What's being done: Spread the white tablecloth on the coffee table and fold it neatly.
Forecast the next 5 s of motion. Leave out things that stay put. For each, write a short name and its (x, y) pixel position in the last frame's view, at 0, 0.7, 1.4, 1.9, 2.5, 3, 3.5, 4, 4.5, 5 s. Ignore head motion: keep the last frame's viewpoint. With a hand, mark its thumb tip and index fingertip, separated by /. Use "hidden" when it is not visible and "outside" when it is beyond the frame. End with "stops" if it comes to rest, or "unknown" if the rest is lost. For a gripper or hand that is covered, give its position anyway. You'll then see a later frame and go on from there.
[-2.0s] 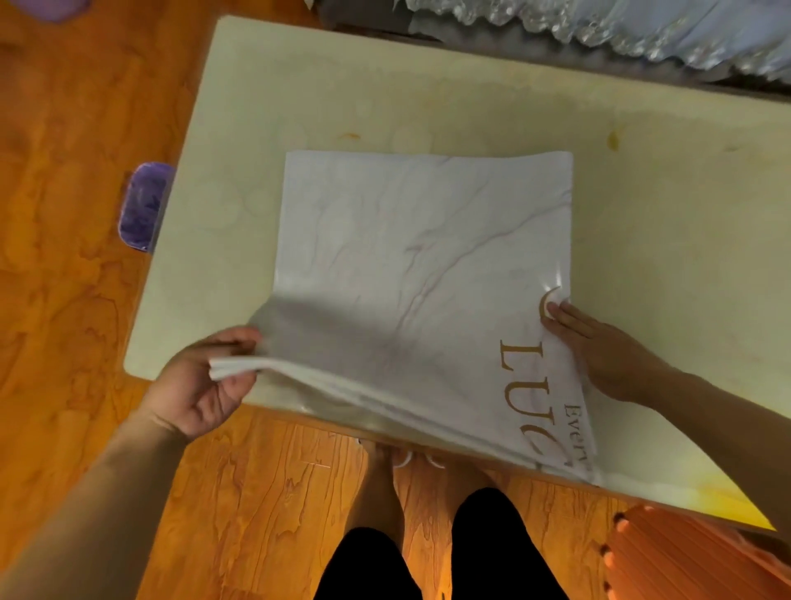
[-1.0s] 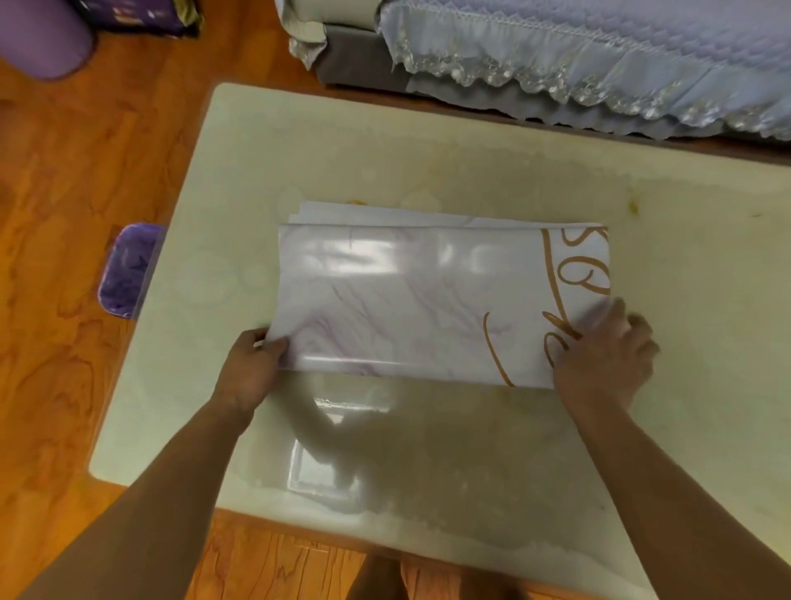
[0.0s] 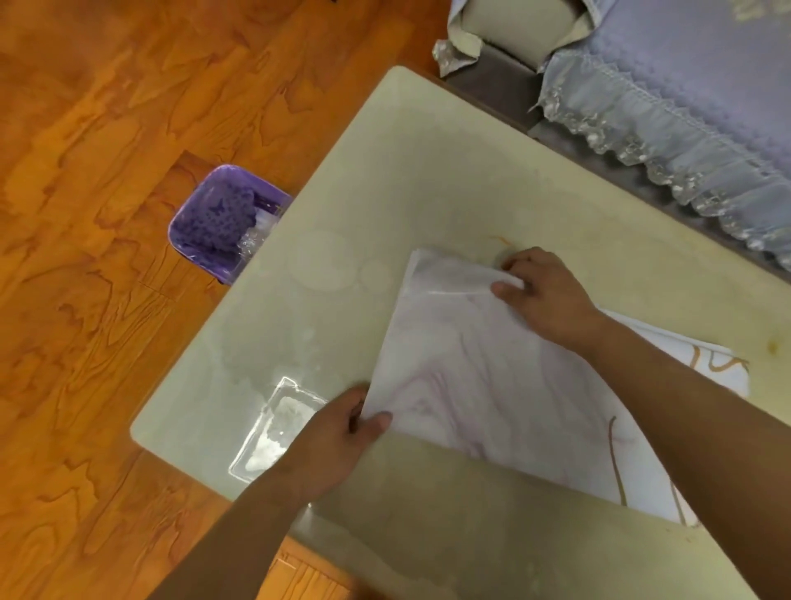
white marble-patterned tablecloth: (541, 384) (527, 392) (510, 393) (509, 398) (521, 390) (530, 391) (547, 385) (554, 388) (547, 385) (539, 385)
left hand: (385, 411)/(391, 397) (366, 428)/(383, 426) (370, 439)/(384, 436) (367, 449)/(378, 451) (371, 428)/(364, 435) (369, 407)/(366, 420) (381, 398)/(369, 396) (450, 380)/(445, 337) (464, 386)/(452, 335) (649, 372)/(644, 330)
right hand: (492, 285)/(503, 283) (455, 285)/(465, 298) (439, 262)/(437, 262) (433, 262)/(427, 259) (431, 293)/(450, 304) (432, 273)/(451, 273) (446, 262)/(463, 265) (440, 263)/(461, 240) (668, 362)/(703, 341) (661, 365)/(692, 340)

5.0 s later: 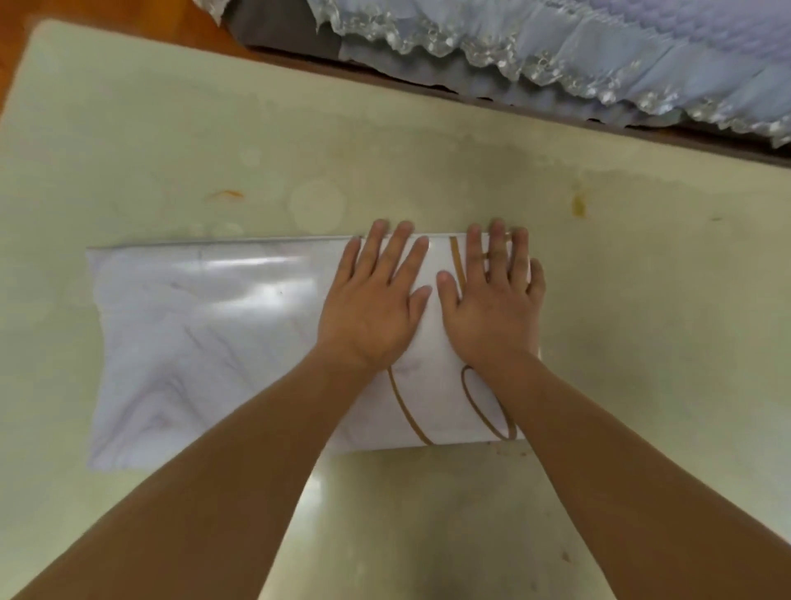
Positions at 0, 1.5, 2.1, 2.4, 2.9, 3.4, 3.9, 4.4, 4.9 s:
white marble-patterned tablecloth: (315, 346) (336, 339) (324, 341) (334, 342) (331, 341) (326, 342) (323, 344) (320, 342) (331, 343)
left hand: (426, 287)/(418, 240) (131, 376)/(90, 330) (419, 304)/(405, 247) (263, 294)/(234, 236) (238, 288)/(213, 234) (235, 288)/(204, 233) (302, 401)/(282, 343) (309, 375)/(293, 329) (298, 291)/(309, 231)
right hand: (450, 273)/(482, 232) (470, 331)/(500, 285) (472, 330)/(501, 284) (471, 332)/(501, 286) (469, 334)/(498, 289) (303, 288)/(324, 234) (301, 288)/(322, 236) (502, 373)/(551, 365) (449, 434)/(462, 443)

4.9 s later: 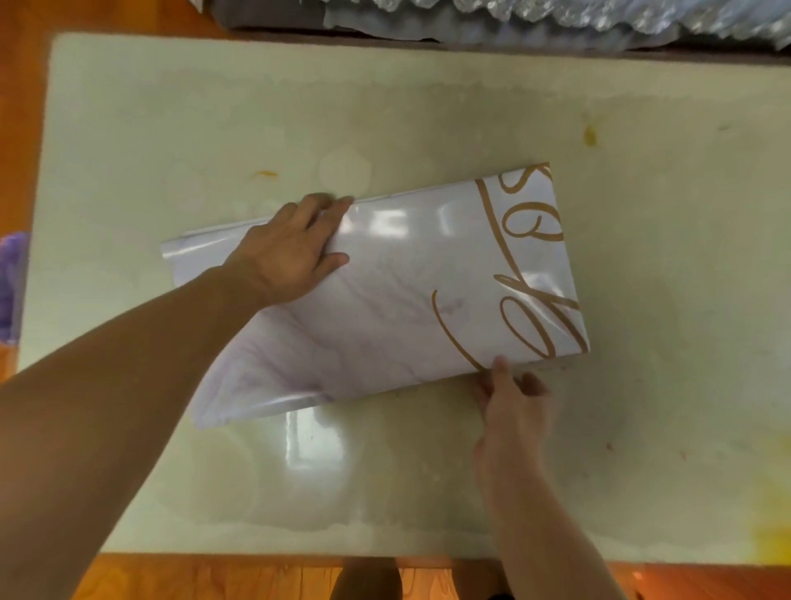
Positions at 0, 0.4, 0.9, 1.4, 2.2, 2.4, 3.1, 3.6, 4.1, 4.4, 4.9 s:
white marble-patterned tablecloth: (381, 294) (382, 298) (382, 290) (370, 300) (385, 297) (386, 293) (285, 311) (281, 322) (281, 323) (264, 325) (265, 326)
left hand: (344, 253)/(344, 197) (343, 241)/(345, 191) (351, 260)/(346, 191) (358, 259)/(346, 191) (352, 237)/(361, 199) (336, 228)/(361, 197) (126, 202)/(196, 230) (189, 270)/(200, 268) (180, 235)/(196, 243) (166, 230)/(178, 220) (193, 268)/(193, 273)
right hand: (498, 357)/(508, 365) (501, 323)/(518, 306) (486, 323)/(511, 289) (379, 360)/(392, 354) (414, 359)/(438, 344) (414, 364)/(415, 381) (379, 373)/(371, 392) (292, 267)/(302, 217) (274, 272)/(253, 204) (179, 211)/(203, 230) (203, 225)/(192, 226)

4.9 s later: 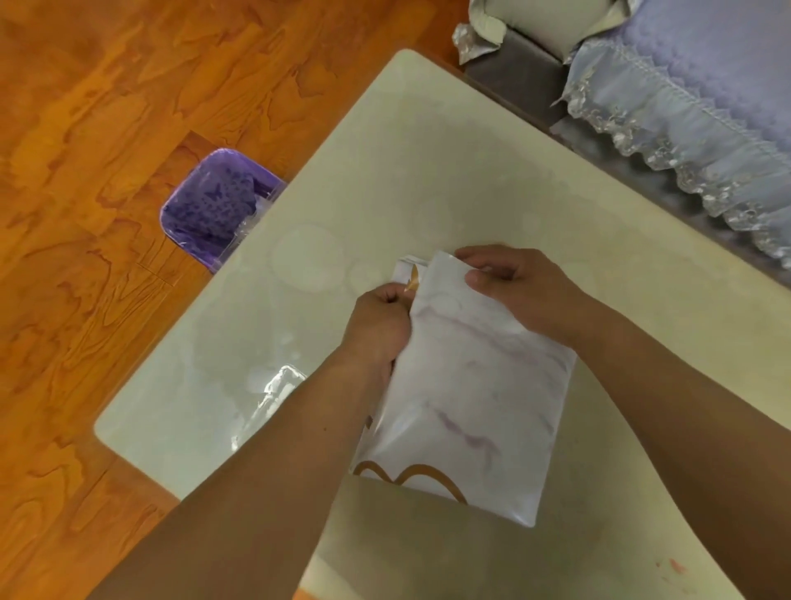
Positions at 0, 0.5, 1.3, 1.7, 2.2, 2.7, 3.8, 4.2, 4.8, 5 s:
white marble-patterned tablecloth: (462, 391) (461, 392) (462, 393) (461, 395) (461, 395) (460, 391) (466, 377) (460, 372) (466, 377) (466, 378)
left hand: (418, 296)/(427, 306) (424, 295)/(434, 297) (417, 294)/(427, 300) (432, 286)/(435, 296) (425, 350)/(408, 373) (386, 422)/(378, 388) (433, 388)/(412, 329) (442, 383)/(422, 323) (460, 360)/(466, 301) (461, 360)/(463, 300)
right hand: (468, 276)/(454, 270) (452, 277)/(458, 293) (430, 269)/(419, 282) (422, 281)/(424, 271) (428, 267)/(430, 276) (434, 252)/(437, 258) (410, 252)/(417, 253) (481, 342)/(514, 299) stops

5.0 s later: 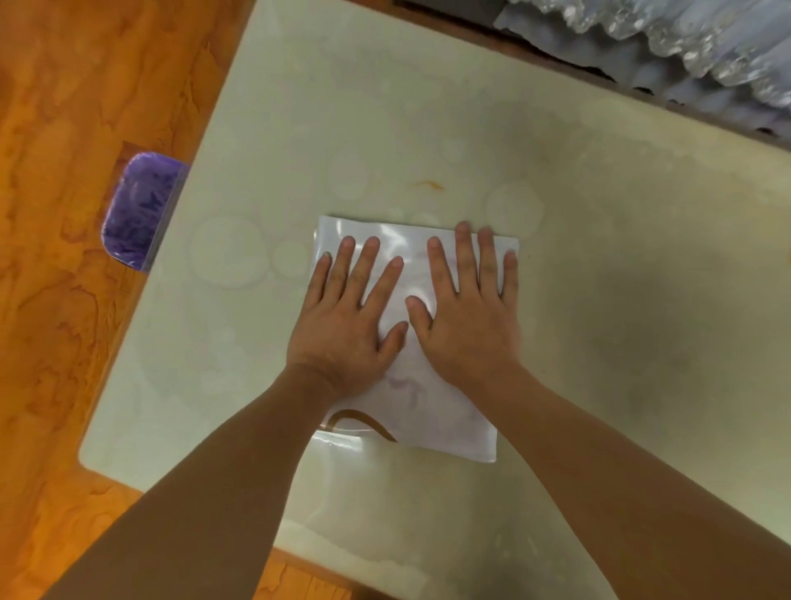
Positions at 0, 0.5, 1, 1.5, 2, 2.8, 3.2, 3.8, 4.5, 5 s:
white marble-patterned tablecloth: (410, 336) (404, 335) (394, 339) (397, 330) (403, 326) (405, 331) (405, 327) (407, 331) (378, 316) (402, 333)
left hand: (402, 319)/(390, 256) (403, 321)/(394, 263) (392, 268)/(393, 207) (385, 344)/(401, 287) (381, 387)/(389, 324) (387, 386)/(410, 338) (390, 388)/(409, 336) (396, 345)/(406, 273) (374, 292)/(410, 240) (409, 244)/(414, 233)
right hand: (418, 296)/(444, 238) (429, 288)/(443, 240) (419, 292)/(451, 241) (422, 303)/(465, 261) (467, 398)/(507, 396) (445, 428)/(472, 410) (399, 417)/(455, 431) (437, 422)/(450, 400) (394, 426)/(416, 386) (403, 421)/(415, 410)

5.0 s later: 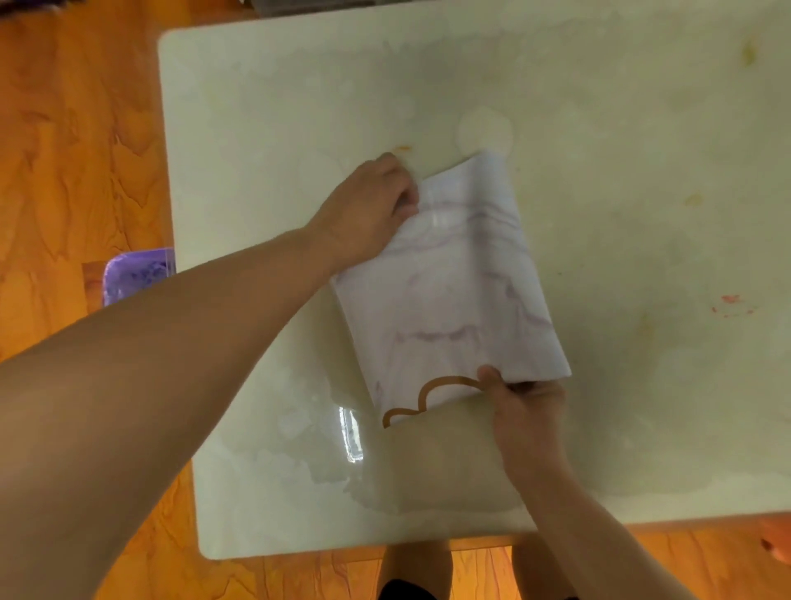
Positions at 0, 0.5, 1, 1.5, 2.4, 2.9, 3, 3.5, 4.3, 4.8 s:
white marble-patterned tablecloth: (440, 292) (500, 287) (550, 357) (655, 399) (604, 395) (620, 403) (628, 394) (629, 405) hidden hidden
left hand: (407, 210)/(405, 199) (421, 228)/(443, 214) (435, 313)/(449, 300) (510, 346)/(499, 330) (539, 388)/(488, 344) (561, 348)/(503, 341) (556, 331)/(506, 331) (518, 338)/(516, 362) unknown
right hand: (481, 367)/(487, 352) (606, 336)/(583, 287) (705, 376)/(627, 357) outside/(764, 382) (706, 375)/(690, 380) (734, 335)/(705, 344) (749, 324)/(731, 334) (779, 331)/(758, 352) unknown

